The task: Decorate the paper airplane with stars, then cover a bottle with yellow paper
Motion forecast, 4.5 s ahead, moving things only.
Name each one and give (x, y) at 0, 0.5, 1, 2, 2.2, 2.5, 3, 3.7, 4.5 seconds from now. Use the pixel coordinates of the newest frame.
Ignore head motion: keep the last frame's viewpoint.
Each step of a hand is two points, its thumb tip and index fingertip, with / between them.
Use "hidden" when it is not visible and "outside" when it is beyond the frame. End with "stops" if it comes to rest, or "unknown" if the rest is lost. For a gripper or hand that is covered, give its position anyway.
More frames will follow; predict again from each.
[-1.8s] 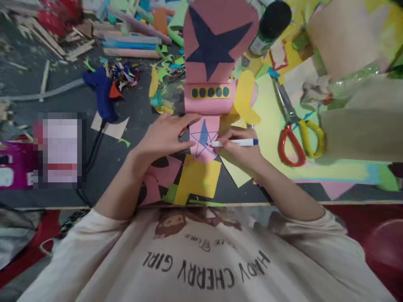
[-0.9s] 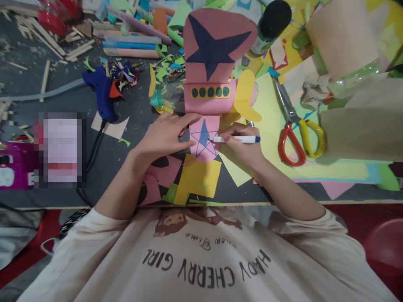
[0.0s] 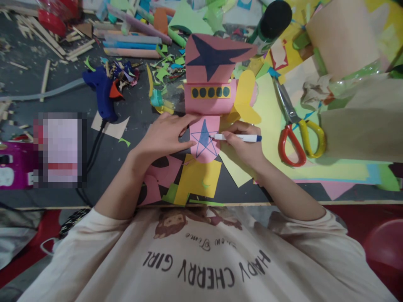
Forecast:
white marker with blue end: (236, 138) (238, 139) (236, 138) (237, 139) (235, 141) (235, 142) (233, 143) (240, 140) (224, 150)
right hand: (222, 135)/(223, 142) (224, 139)/(224, 145) (222, 137)/(223, 143) (224, 138)/(224, 145) (222, 139)/(221, 146) (222, 139)/(221, 149) (217, 143)/(220, 151) (227, 136)/(227, 144) (210, 148)/(211, 154)

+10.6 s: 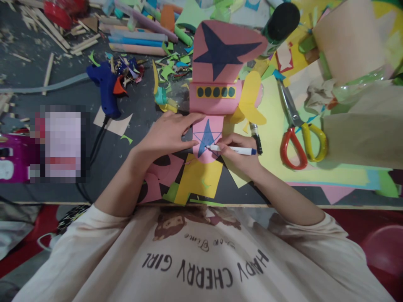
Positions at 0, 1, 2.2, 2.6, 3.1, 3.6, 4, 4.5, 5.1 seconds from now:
white marker with blue end: (231, 149) (234, 148) (237, 144) (236, 147) (237, 146) (237, 146) (246, 138) (240, 143) (238, 144)
right hand: (213, 146)/(217, 154) (220, 146)/(220, 152) (214, 142)/(219, 146) (212, 145)/(219, 153) (214, 145)/(221, 153) (216, 144)/(223, 152) (229, 128)/(224, 141) (215, 142)/(219, 141) (216, 141)/(223, 150)

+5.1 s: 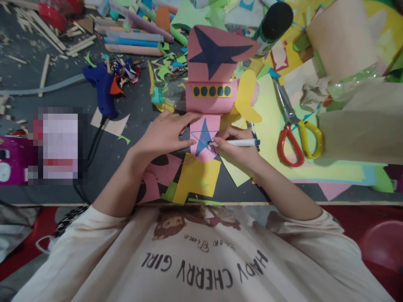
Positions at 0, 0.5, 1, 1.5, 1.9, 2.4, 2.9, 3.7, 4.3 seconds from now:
right hand: (213, 140)/(221, 149) (212, 139)/(224, 149) (213, 143)/(223, 150) (214, 138)/(222, 149) (212, 144)/(226, 151) (214, 137)/(222, 147) (215, 144)/(227, 151) (214, 141)/(226, 150) (212, 133)/(226, 143)

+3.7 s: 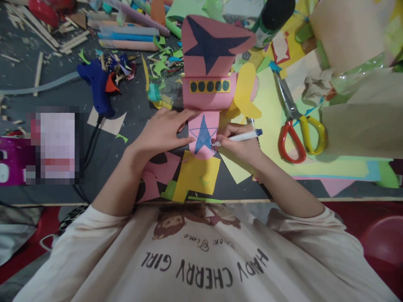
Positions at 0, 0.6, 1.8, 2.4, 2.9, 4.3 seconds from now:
white marker with blue end: (237, 138) (239, 135) (239, 137) (241, 137) (239, 140) (236, 129)
right hand: (212, 139)/(225, 147) (210, 131)/(225, 140) (213, 134)/(228, 143) (216, 139)/(232, 145) (216, 142)/(233, 146) (211, 129)/(219, 132)

